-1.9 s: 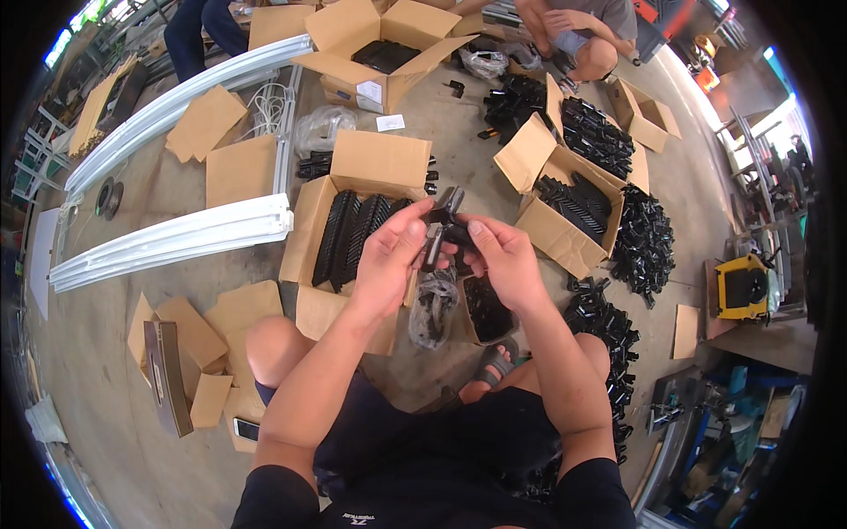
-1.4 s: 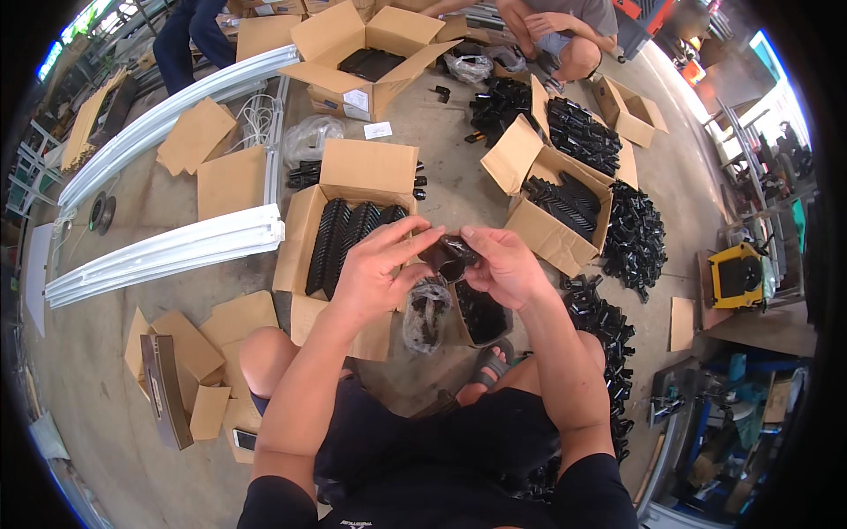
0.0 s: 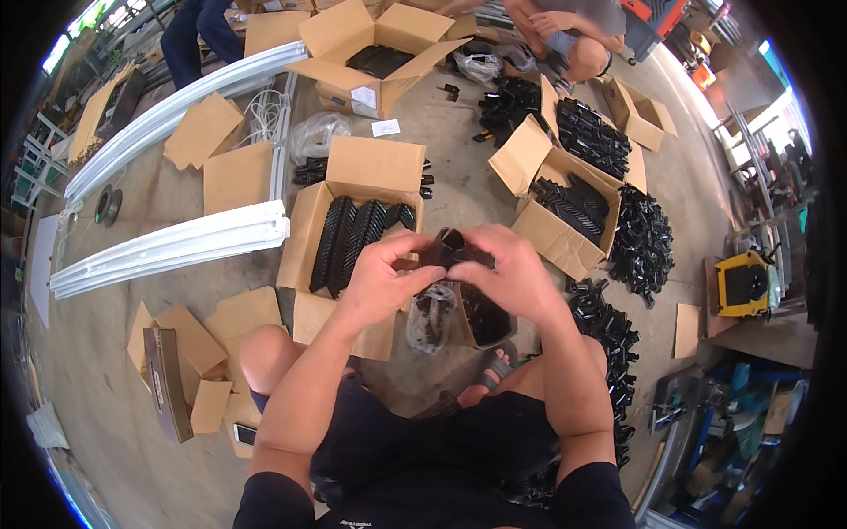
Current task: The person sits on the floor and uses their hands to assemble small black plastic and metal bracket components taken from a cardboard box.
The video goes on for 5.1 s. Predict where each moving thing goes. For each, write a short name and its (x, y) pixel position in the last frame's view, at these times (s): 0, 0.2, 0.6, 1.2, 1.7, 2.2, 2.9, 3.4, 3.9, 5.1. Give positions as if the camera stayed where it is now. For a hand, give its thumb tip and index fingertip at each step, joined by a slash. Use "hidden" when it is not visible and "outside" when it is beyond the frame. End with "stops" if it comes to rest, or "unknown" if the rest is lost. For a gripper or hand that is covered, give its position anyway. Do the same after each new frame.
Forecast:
black T-shaped pipe bracket: (447, 249) (457, 261) (449, 254) (444, 250) (436, 251) (418, 234) (408, 255) (420, 264) (415, 285) (413, 290)
left hand: (440, 272)/(440, 248) (447, 283)/(450, 258) (452, 272)/(454, 244) (448, 272)/(450, 251) (437, 261)/(439, 246) (419, 253)/(417, 233) (405, 271)/(394, 245) (414, 280)/(401, 256) (410, 300)/(402, 277) (417, 305)/(413, 279)
right hand: (456, 273)/(460, 248) (457, 268)/(455, 242) (463, 258)/(459, 230) (456, 252)/(451, 230) (446, 246)/(437, 214) (475, 240)/(474, 238) (475, 300)/(481, 300) (467, 275)/(459, 276) (439, 293)/(435, 282) (428, 294)/(421, 264)

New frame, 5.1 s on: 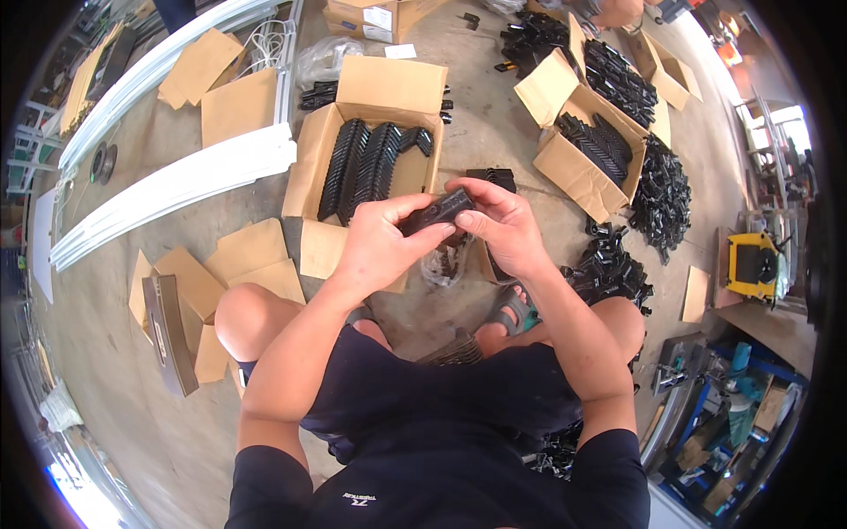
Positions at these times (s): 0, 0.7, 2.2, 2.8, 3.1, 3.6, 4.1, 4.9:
black T-shaped pipe bracket: (441, 213) (439, 192) (420, 162) (439, 161) (437, 156) (441, 150) stops
left hand: (445, 230)/(440, 201) (427, 195)/(421, 178) (405, 147)/(404, 139) (428, 156)/(422, 144) (428, 157)/(422, 142) (438, 162)/(430, 147) stops
right hand: (458, 218)/(450, 185) (460, 186)/(456, 189) (480, 152)/(472, 142) (455, 157)/(450, 156) (452, 156)/(447, 157) (454, 163)/(446, 160) (457, 168)/(452, 170) (461, 169)/(457, 166)

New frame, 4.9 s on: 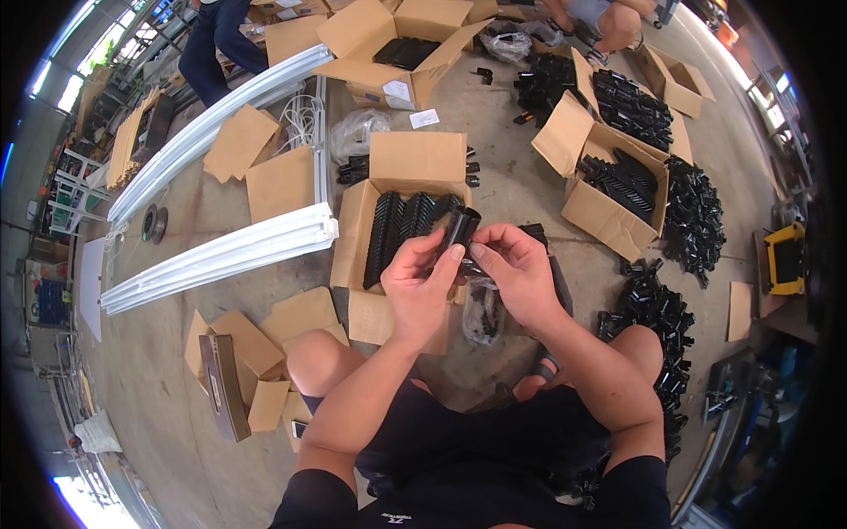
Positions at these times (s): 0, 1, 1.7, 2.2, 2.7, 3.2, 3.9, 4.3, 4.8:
left hand: (453, 249)/(445, 232) (456, 250)/(447, 235) (456, 251)/(447, 235) (451, 251)/(445, 235) (449, 250)/(443, 234) (429, 236)/(429, 223) (456, 247)/(453, 231) stops

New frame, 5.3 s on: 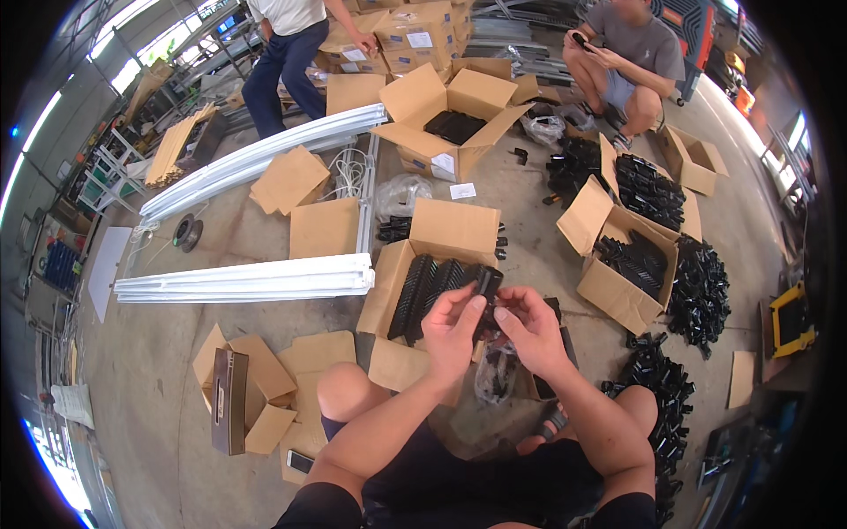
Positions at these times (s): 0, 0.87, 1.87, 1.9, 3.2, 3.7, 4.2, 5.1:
black T-shaped pipe bracket: (487, 291) (693, 280) hidden hidden hidden hidden hidden hidden
black metal bracket half: hidden hidden hidden hidden (475, 277) (460, 282) (499, 315) (465, 281)
left hand: (477, 300)/(477, 289) (473, 284)/(478, 281) (456, 283)/(473, 302) (454, 281)/(471, 290) (323, 252)/(348, 243) (389, 255)/(402, 255) (504, 332)/(504, 318) (482, 296)/(488, 281)
right hand: (501, 308)/(498, 299) (699, 270)/(705, 255) (694, 509)/(689, 513) (700, 495)/(696, 498) (481, 280)/(485, 275) (460, 289)/(466, 274) (506, 317)/(511, 301) (508, 325)/(508, 313)

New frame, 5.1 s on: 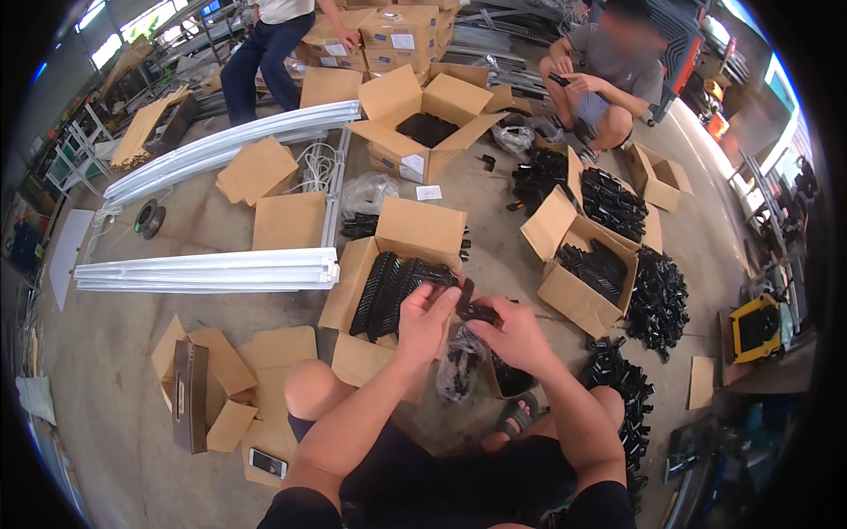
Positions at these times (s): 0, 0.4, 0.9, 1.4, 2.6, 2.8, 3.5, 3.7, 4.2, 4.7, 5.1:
black metal bracket half: (438, 276) (440, 281) (456, 284) (451, 281) (470, 292) (474, 288) (479, 282) (477, 282) (481, 282) (457, 266) (456, 265)
black metal bracket half: (476, 309) (487, 281) (498, 290) (500, 295) (505, 311) (503, 311) (487, 307) (479, 306) (483, 304) (459, 293) (452, 289)
left hand: (454, 292)/(460, 277) (460, 295)/(466, 277) (472, 307)/(477, 291) (471, 310)/(475, 292) (480, 322)/(481, 292) (482, 323)/(486, 298) (482, 320)/(482, 299) (479, 320)/(478, 296) (478, 316)/(471, 278) (464, 305)/(447, 264) (456, 301)/(434, 255)
right hand: (478, 321)/(478, 310) (468, 307)/(469, 289) (467, 317)/(479, 285) (490, 311)/(489, 284) (491, 317)/(491, 299) (488, 315)/(490, 301) (491, 311)/(492, 294) (491, 312)/(492, 292) (491, 313)/(493, 287) (531, 279)/(529, 275) (505, 353)/(508, 349)

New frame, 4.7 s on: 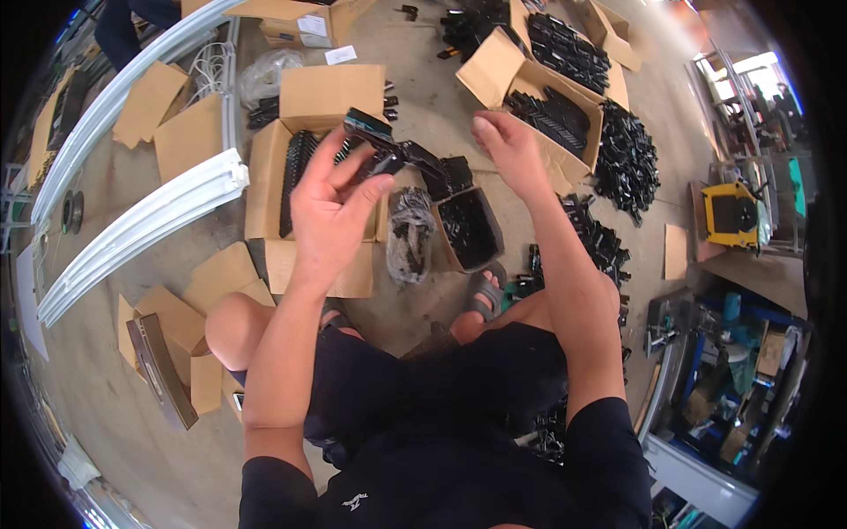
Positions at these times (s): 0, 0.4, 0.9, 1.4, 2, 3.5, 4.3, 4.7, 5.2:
black metal bracket half: (371, 128) (367, 127) (371, 132) (396, 141) (409, 164) (415, 162) hidden hidden hidden
black metal bracket half: (380, 164) (368, 161) (372, 165) (382, 164) (406, 191) (406, 186) (416, 185) (419, 184) (412, 187)
left hand: (389, 179)/(357, 128) (376, 176)/(334, 121) (378, 182)/(343, 123) (381, 182)/(359, 123) (401, 198)/(381, 130) (408, 202)/(384, 135) (413, 203)/(397, 133) (412, 201)/(398, 131) (412, 202)/(388, 128)
right hand: (479, 132)/(477, 127) (461, 220)/(464, 215) (448, 224)/(456, 222) (453, 191)/(455, 188) (432, 181)/(420, 173) (424, 180)/(417, 172) (437, 180)/(424, 165) stops

